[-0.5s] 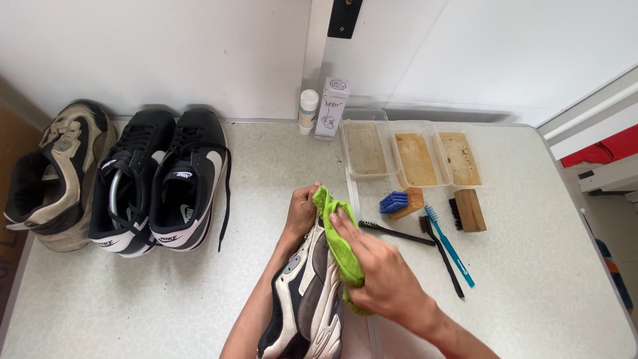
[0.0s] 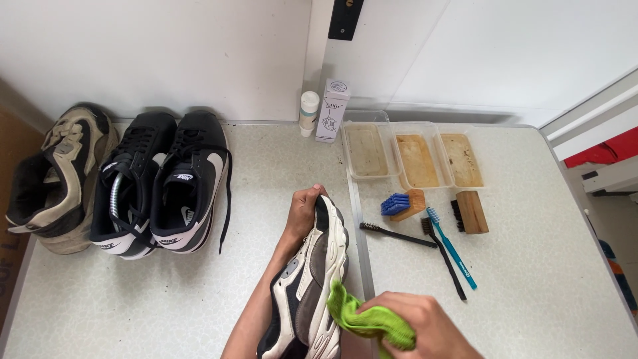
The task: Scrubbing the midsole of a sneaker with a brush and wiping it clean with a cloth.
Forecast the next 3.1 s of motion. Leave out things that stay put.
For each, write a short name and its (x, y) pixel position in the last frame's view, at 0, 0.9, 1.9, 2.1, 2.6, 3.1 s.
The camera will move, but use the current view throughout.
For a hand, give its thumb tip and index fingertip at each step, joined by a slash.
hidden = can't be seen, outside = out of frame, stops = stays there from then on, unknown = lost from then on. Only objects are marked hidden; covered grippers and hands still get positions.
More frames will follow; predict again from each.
green microfiber cloth: (369, 319) (387, 271) (380, 291) (367, 283) (395, 314) (395, 314)
right hand: (376, 337)/(357, 315) (377, 284)/(373, 251) (377, 307)/(358, 276) (359, 297)/(347, 260) (398, 295)/(377, 272) (385, 242)/(385, 238)

